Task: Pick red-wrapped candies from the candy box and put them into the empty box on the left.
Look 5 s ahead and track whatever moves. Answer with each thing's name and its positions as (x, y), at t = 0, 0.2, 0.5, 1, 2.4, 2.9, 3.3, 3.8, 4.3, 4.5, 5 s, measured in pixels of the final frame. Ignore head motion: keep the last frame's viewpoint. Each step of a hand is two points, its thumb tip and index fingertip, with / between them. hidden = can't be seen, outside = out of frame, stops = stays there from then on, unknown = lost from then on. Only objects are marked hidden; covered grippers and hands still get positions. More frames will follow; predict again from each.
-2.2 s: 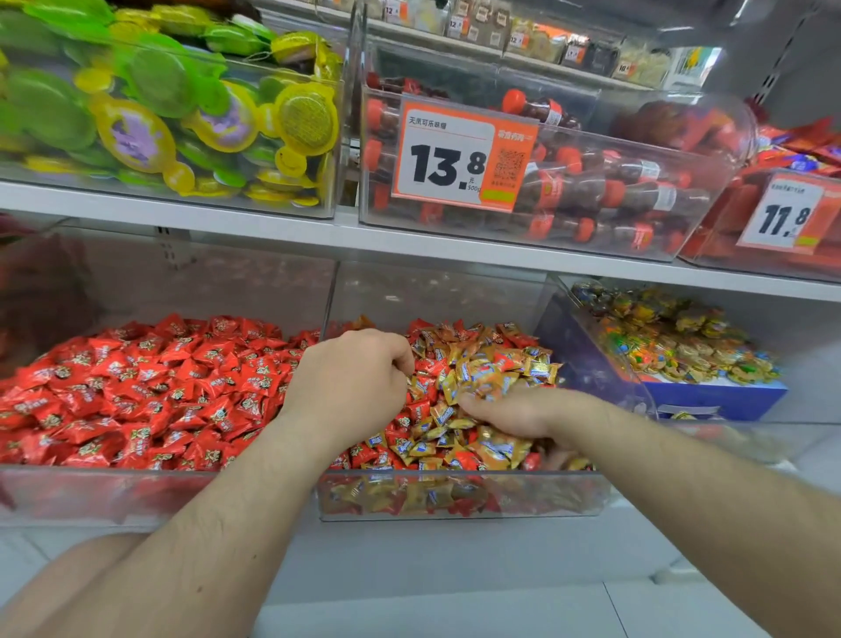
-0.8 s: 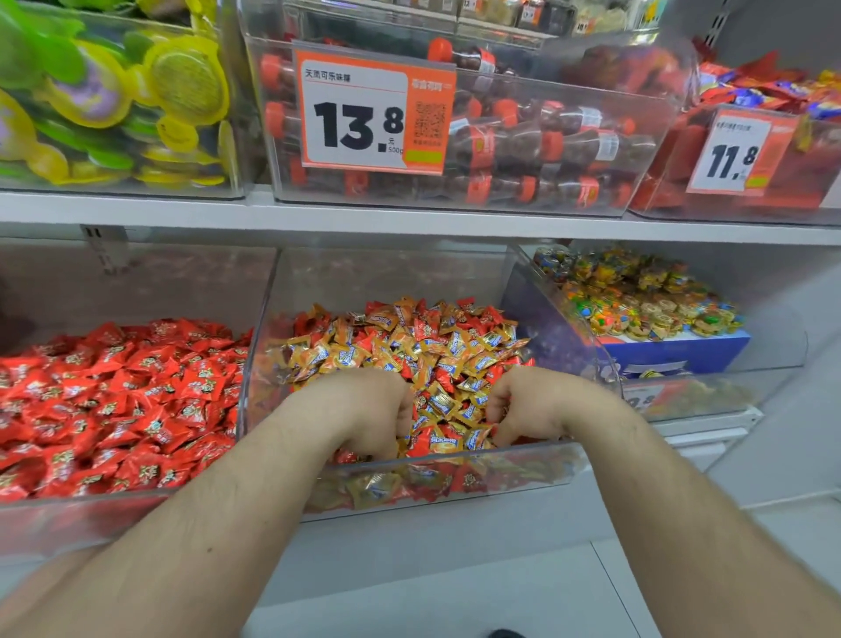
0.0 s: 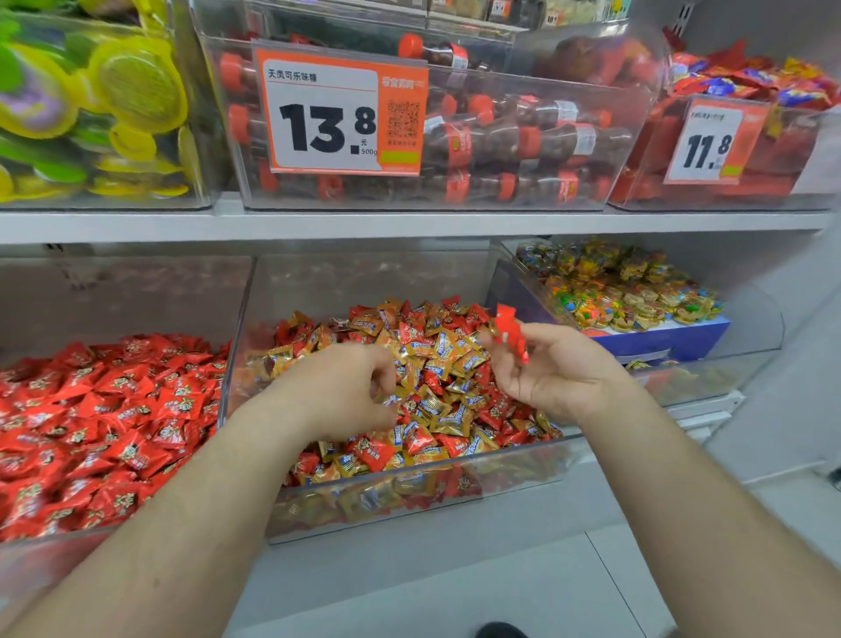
bunch of red-wrapped candies: (510, 332) (536, 326) (531, 356) hidden (468, 357) (222, 336) hidden hidden hidden hidden hidden
bunch of red-wrapped candies: hidden hidden (374, 390) (407, 421) (342, 344) (80, 363) hidden hidden hidden hidden hidden
left hand: (398, 417)/(390, 393) (387, 457)/(394, 428) (370, 391)/(393, 386) (422, 433)/(411, 426) (336, 324)/(344, 329) (72, 349)/(68, 328) outside (56, 330)/(103, 306) (377, 326)/(394, 316) (391, 340)/(406, 335) (383, 361)/(385, 359)
right hand: (497, 333)/(487, 327) (516, 318)/(496, 313) (509, 305)/(521, 345) (491, 425)/(501, 406) (455, 309)/(421, 341) (205, 280)/(183, 328) (94, 280)/(162, 328) (181, 291)/(180, 333) (497, 269)/(483, 296) (488, 302)/(504, 340) (451, 314)/(463, 350)

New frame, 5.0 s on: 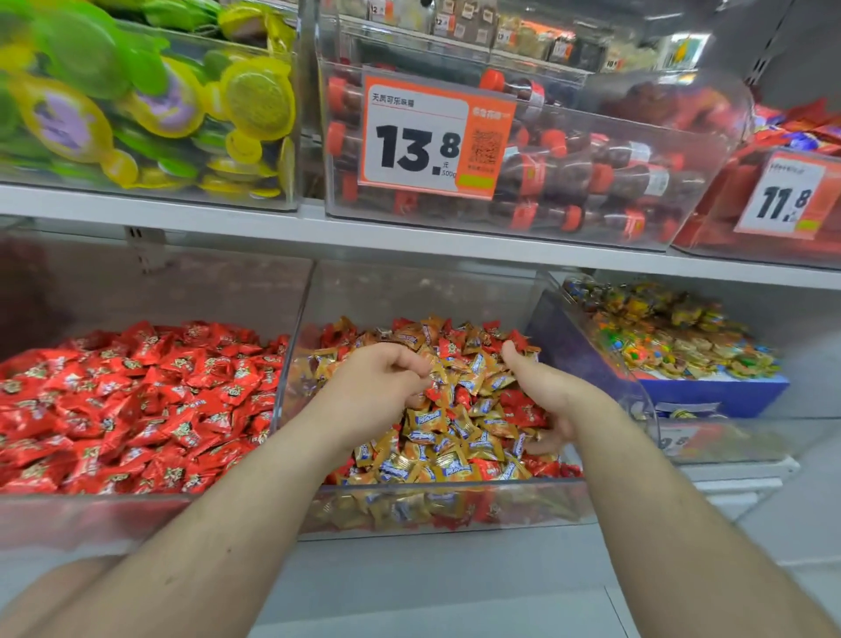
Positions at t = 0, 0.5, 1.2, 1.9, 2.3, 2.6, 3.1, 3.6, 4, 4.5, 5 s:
bunch of red-wrapped candies: hidden hidden hidden hidden (399, 391) (401, 389) (406, 387) (475, 417) (483, 406) (216, 329) hidden
bunch of red-wrapped candies: hidden hidden hidden hidden hidden (554, 440) (574, 372) (569, 387) (565, 399) (421, 381) (222, 362)
left hand: (429, 374)/(431, 372) (419, 365)/(429, 365) (371, 447)/(405, 417) (366, 424)/(386, 386) (408, 356)/(426, 362) (432, 450)/(433, 426) (422, 364)/(434, 377) (490, 435)/(486, 408) (494, 406)/(486, 396) (237, 293)/(251, 282) (34, 301)/(110, 322)
right hand: (496, 336)/(501, 374) (471, 335)/(425, 393) (463, 465)/(469, 442) (517, 415)/(542, 412) (506, 456)/(515, 446) (548, 420)/(539, 408) (558, 347)/(555, 346) (521, 393)/(521, 395) (546, 353)/(527, 373) (420, 311)/(371, 357) (203, 260)/(240, 282)

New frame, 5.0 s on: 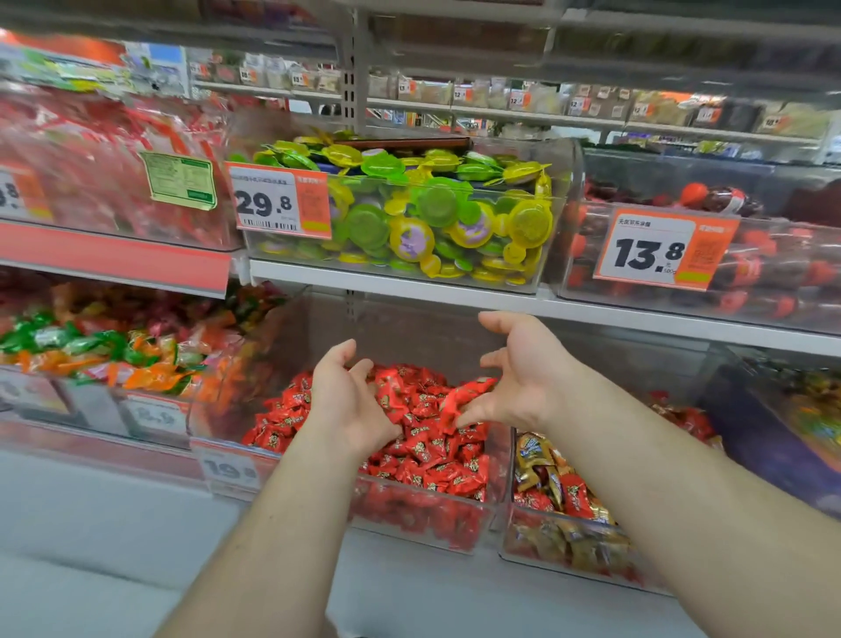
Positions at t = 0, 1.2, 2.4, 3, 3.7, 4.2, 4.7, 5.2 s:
bunch of red-wrapped candies: hidden hidden hidden (746, 453) (771, 461) (790, 467) (693, 428) (502, 377)
bunch of red-wrapped candies: hidden hidden hidden (604, 426) hidden hidden (548, 384) (388, 393)
left hand: (360, 345)/(377, 361) (579, 502)/(580, 474) (597, 437)/(621, 412) (616, 419)/(612, 426) (664, 445)/(664, 437) (631, 462)/(641, 466) (563, 363)/(571, 365) (369, 349)/(404, 357)
right hand: (469, 325)/(472, 340) (703, 465)/(707, 479) (677, 497)/(678, 486) (743, 435)/(712, 427) (673, 490)/(681, 489) (767, 430)/(749, 438) (697, 385)/(653, 391) (505, 334)/(473, 360)

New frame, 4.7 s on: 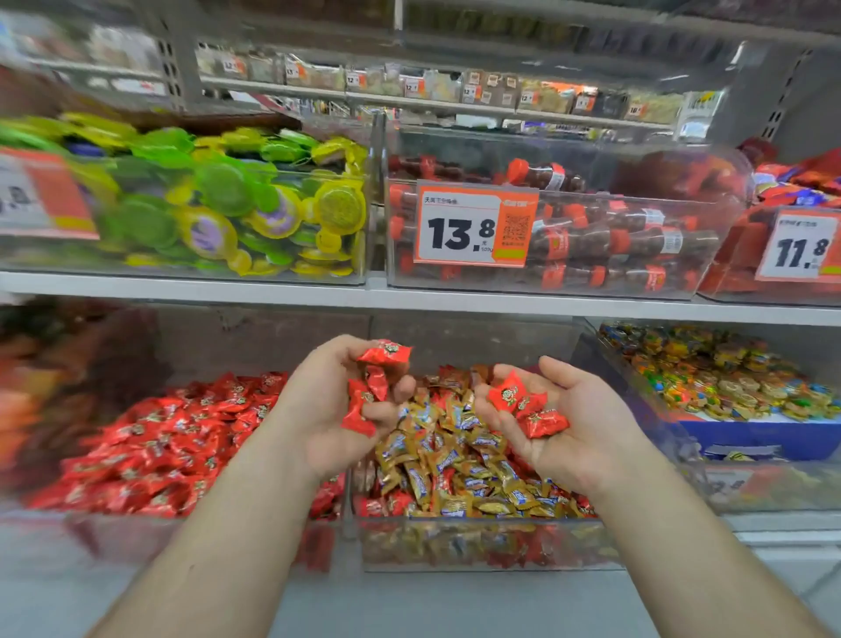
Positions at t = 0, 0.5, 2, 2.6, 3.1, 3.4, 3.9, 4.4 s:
bunch of red-wrapped candies: (526, 405) (337, 379) hidden hidden hidden hidden hidden hidden
bunch of red-wrapped candies: (373, 381) (215, 414) hidden hidden hidden hidden hidden hidden
left hand: (389, 356)/(395, 359) (183, 366)/(234, 368) (489, 414)/(496, 417) (453, 420)/(464, 423) (432, 388)/(444, 391) (424, 381)/(436, 380) (438, 397)/(459, 404) (450, 475)/(453, 455)
right hand: (530, 361)/(489, 373) (334, 332)/(306, 364) (564, 410)/(574, 418) (521, 421)/(557, 443) (477, 362)/(461, 412) (449, 361)/(441, 416) (530, 448)/(521, 457) (499, 484)/(490, 470)

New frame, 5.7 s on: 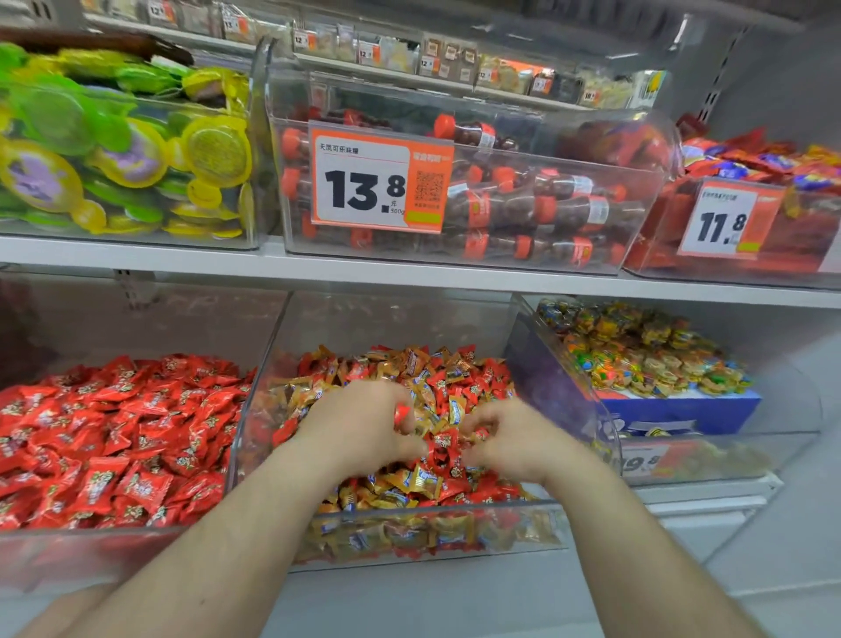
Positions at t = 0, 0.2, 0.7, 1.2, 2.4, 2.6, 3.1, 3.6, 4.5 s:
bunch of red-wrapped candies: (402, 416) (399, 409) (390, 391) (346, 384) hidden hidden hidden hidden hidden
left hand: (429, 440)/(405, 429) (416, 466)/(417, 433) (400, 376)/(402, 399) (361, 377)/(372, 363) outside/(41, 346) outside/(68, 327) (249, 318)/(316, 319) (382, 432)/(428, 423) (376, 424)/(390, 390)
right hand: (461, 461)/(459, 437) (466, 486)/(463, 447) (481, 456)/(474, 425) (453, 459)/(472, 460) (176, 318)/(200, 361) (207, 310)/(194, 348) (405, 311)/(381, 328) (490, 467)/(486, 479) (456, 492)/(449, 468)

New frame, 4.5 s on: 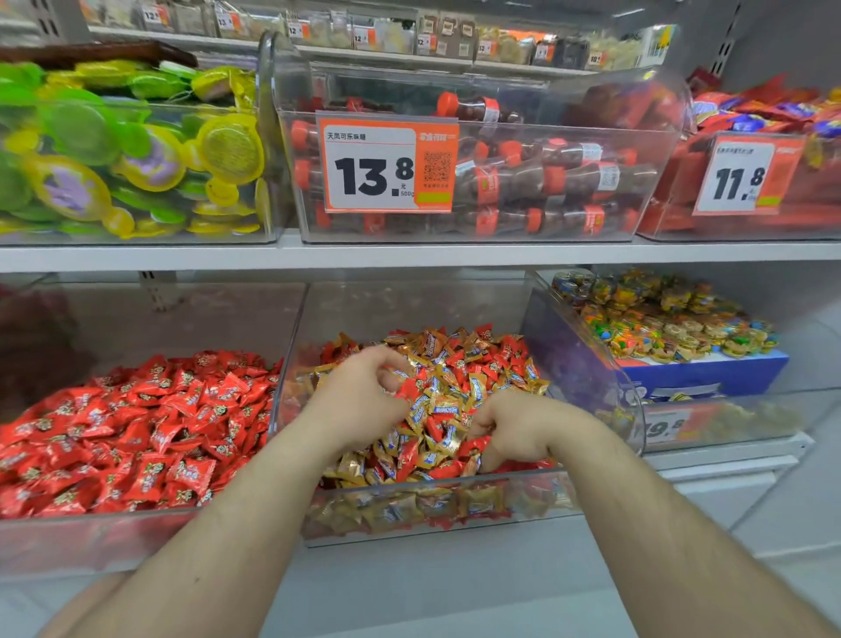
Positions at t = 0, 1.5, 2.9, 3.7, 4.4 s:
bunch of red-wrapped candies: (406, 389) hidden (257, 342) hidden hidden
bunch of red-wrapped candies: hidden (507, 400) (417, 380) hidden hidden
left hand: (400, 404)/(411, 371) (440, 384)/(433, 378) (267, 323)/(282, 304) outside/(61, 342) outside
right hand: (482, 465)/(474, 443) (486, 386)/(487, 390) (398, 369)/(393, 355) (162, 309)/(187, 329) (136, 447)/(157, 424)

